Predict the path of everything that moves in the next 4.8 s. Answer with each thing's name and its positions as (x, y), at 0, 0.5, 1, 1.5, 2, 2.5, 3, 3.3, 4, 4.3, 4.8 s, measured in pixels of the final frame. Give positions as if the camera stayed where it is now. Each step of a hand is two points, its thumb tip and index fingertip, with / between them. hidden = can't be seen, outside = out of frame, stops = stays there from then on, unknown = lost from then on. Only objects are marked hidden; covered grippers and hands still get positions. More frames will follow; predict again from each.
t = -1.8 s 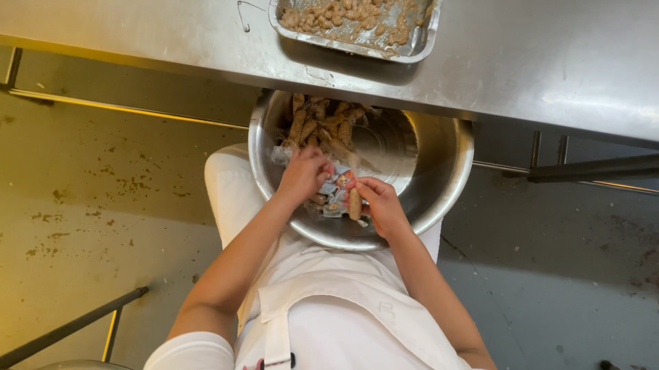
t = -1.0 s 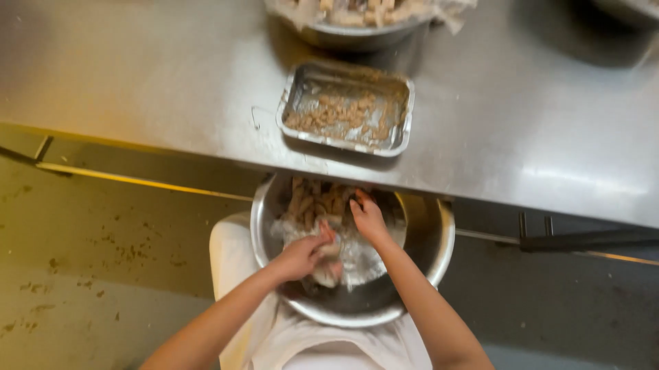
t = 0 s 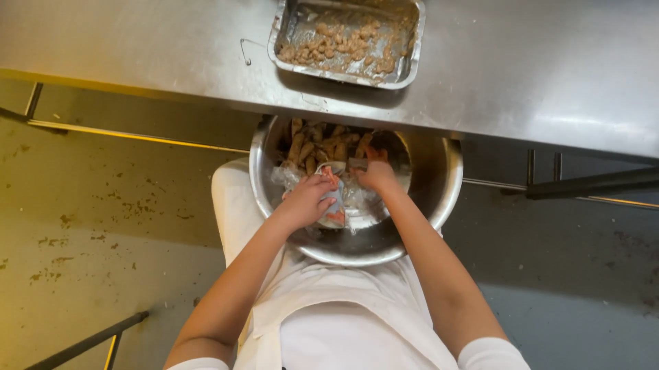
white patterned cloth: (329, 195) (309, 205) stops
open safety pin: (245, 50) (245, 50) (245, 50) (245, 50) (254, 78) (248, 67) (242, 55) (225, 51) stops
small sausage in clear plastic wrap: (358, 164) (356, 217) (351, 218) (328, 210) (358, 185) (348, 180) (352, 185) (341, 180) (338, 200) stops
left hand: (333, 200)/(335, 189) (372, 170)/(374, 174) (316, 142)/(317, 130) (332, 159)/(341, 177) (262, 90)/(252, 62) (359, 171)/(367, 168) (233, 59)/(232, 47) (352, 175)/(354, 178) (346, 203)/(348, 199) (342, 210)/(341, 210) (343, 211)/(342, 210)
right hand: (355, 172)/(364, 149) (382, 172)/(372, 165) (355, 195)/(346, 202) (341, 194)/(332, 202) (367, 186)/(363, 188) (375, 166)/(368, 164) (368, 178)/(359, 191) (350, 187)/(354, 190) (353, 202)/(350, 201) (352, 208)/(352, 199) (350, 212)/(344, 205)

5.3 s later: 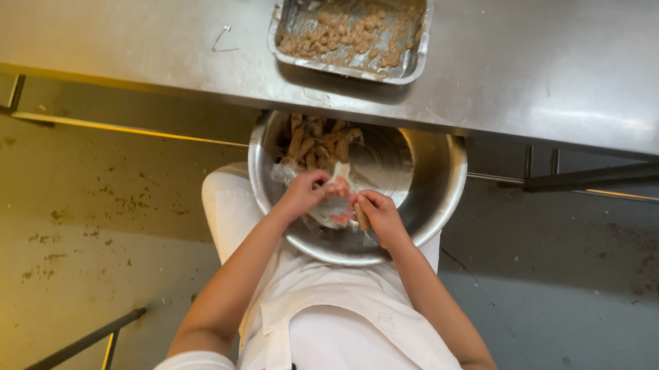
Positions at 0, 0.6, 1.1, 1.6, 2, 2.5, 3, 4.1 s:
white patterned cloth: (332, 197) (308, 191) (295, 180) stops
small sausage in clear plastic wrap: (361, 216) (331, 201) outside hidden hidden hidden hidden hidden
small sausage in clear plastic wrap: hidden hidden hidden (345, 198) (357, 204) (370, 191) (410, 190) (340, 212)
left hand: (334, 187)/(332, 182) (302, 177)/(282, 151) (310, 56)/outside (348, 140)/(356, 149) (305, 133)/(305, 117) (356, 187)/(355, 179) (277, 98)/(285, 59) (340, 215)/(340, 211)
right hand: (359, 197)/(352, 198) (340, 183)/(330, 184) (337, 152)/(337, 142) (354, 170)/(349, 176) (359, 186)/(351, 196) (369, 191)/(367, 195) (407, 189)/(404, 193) (345, 209)/(342, 202)

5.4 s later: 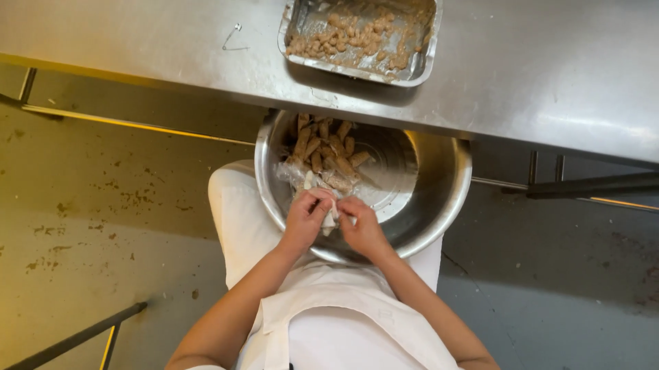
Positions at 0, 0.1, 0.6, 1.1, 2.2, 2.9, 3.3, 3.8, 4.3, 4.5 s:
white patterned cloth: (323, 203) (322, 201) (305, 159) stops
small sausage in clear plastic wrap: hidden hidden (352, 156) (369, 187) (367, 202) (393, 184) (350, 186) (355, 197) (351, 202) (353, 204)
left hand: (333, 199)/(333, 202) (321, 185)/(324, 191) (332, 87)/(334, 68) (367, 163)/(376, 169) (361, 206)/(355, 202) (339, 172)/(340, 132) (344, 173)/(349, 179) (353, 203)/(351, 192) (349, 202)/(350, 197) (351, 209)/(350, 207)
right hand: (338, 214)/(335, 210) (333, 209)/(331, 206) (353, 175)/(357, 169) (366, 203)/(365, 181) (367, 205)/(364, 210) (388, 182)/(386, 185) (365, 178)/(362, 178) (363, 196)/(361, 193) (355, 199)/(353, 195) (358, 203)/(356, 194)

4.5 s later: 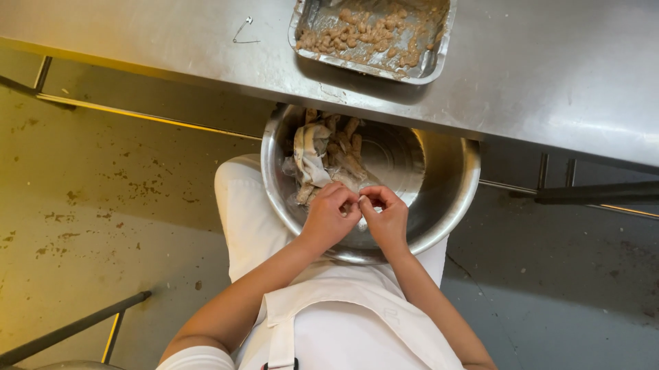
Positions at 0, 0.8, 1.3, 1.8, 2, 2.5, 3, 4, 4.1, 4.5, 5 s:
white patterned cloth: (311, 154) (310, 141) (333, 178) (322, 186) stops
small sausage in clear plastic wrap: (358, 201) (353, 211) (324, 195) (339, 171) hidden hidden hidden hidden hidden hidden hidden
small sausage in clear plastic wrap: hidden hidden hidden hidden (355, 169) (349, 199) (368, 202) (421, 199) (409, 199) (415, 209) (410, 206)
left hand: (356, 206)/(355, 204) (334, 161)/(339, 156) (317, 178)/(322, 187) (332, 182)/(342, 171) (350, 24)/outside (355, 134)/(364, 147) (332, 144)/(346, 140) (347, 141)/(347, 107) (362, 138)/(363, 101) (355, 102)/(346, 48) (370, 66)/(363, 15)
right hand: (363, 200)/(362, 192) (353, 191)/(346, 192) (329, 199)/(324, 196) (356, 181)/(362, 169) (360, 176)/(358, 173) (363, 170)/(356, 172) (366, 180)/(359, 192) (421, 193)/(410, 206) (407, 193)/(398, 202) (411, 205)/(401, 214) (403, 204)/(392, 206)

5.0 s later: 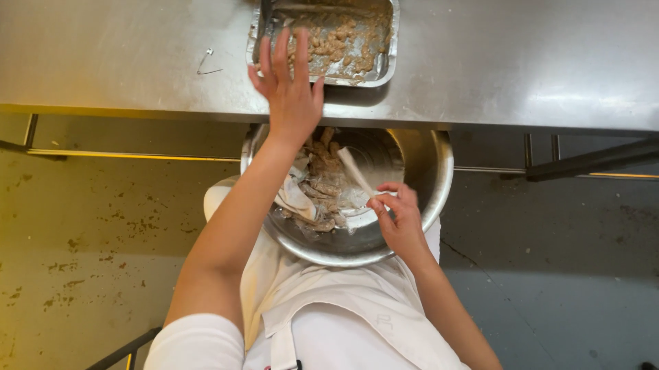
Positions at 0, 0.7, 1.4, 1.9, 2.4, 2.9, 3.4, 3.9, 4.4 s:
white patterned cloth: (295, 193) (295, 193) (295, 193) (295, 193) (310, 189) (301, 188) (269, 171) stops
small sausage in clear plastic wrap: (382, 203) (328, 203) (336, 217) (329, 227) (328, 211) (304, 208) (318, 197) hidden hidden
small sausage in clear plastic wrap: hidden hidden hidden hidden hidden hidden hidden (340, 183) (331, 211)
left hand: (323, 78)/(302, 34) (333, 181)/(336, 187) (331, 214)/(331, 209) (319, 204)/(323, 199) (322, 198)/(322, 197) (305, 203)/(304, 200) (318, 204)/(322, 187) (332, 197)/(337, 164) (325, 153)/(336, 164)
right hand: (374, 203)/(366, 207) (336, 197)/(335, 192) (338, 211)/(337, 204) (334, 215)/(328, 213) (332, 215)/(328, 209) (311, 217)/(308, 220) (346, 189)/(351, 186) (343, 186)/(344, 189) (334, 180)/(328, 188)

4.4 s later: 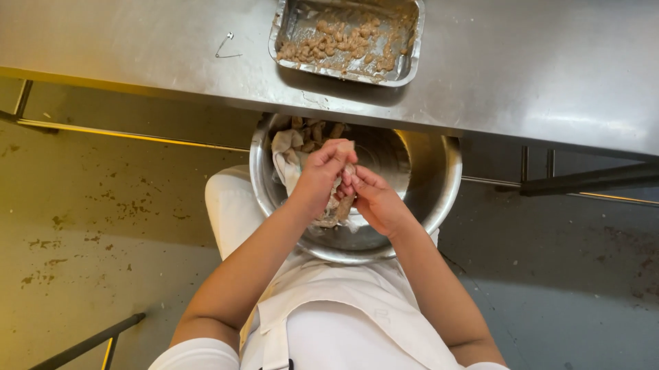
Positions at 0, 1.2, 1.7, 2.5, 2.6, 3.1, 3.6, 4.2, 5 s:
white patterned cloth: (289, 159) (289, 159) (289, 159) (289, 159) (289, 159) (289, 159) (295, 162) (330, 179) (334, 173)
small sausage in clear plastic wrap: (345, 206) (437, 210) (361, 189) (342, 208) (346, 205) (336, 203) (348, 214) (328, 188) hidden
left hand: (344, 147)/(354, 159) (334, 77)/(334, 80) (359, 183)/(366, 190) (339, 203)/(342, 205) (344, 209)/(342, 206) (335, 203)/(337, 197) (294, 185)/(292, 184) (318, 165)/(325, 175) outside
right hand: (351, 175)/(344, 182) (442, 198)/(432, 207) (354, 179)/(353, 175) (347, 206)/(345, 204) (350, 203)/(347, 196) (338, 204)/(335, 195) (348, 196)/(341, 196) (335, 201)/(330, 206) (477, 81)/(488, 71)

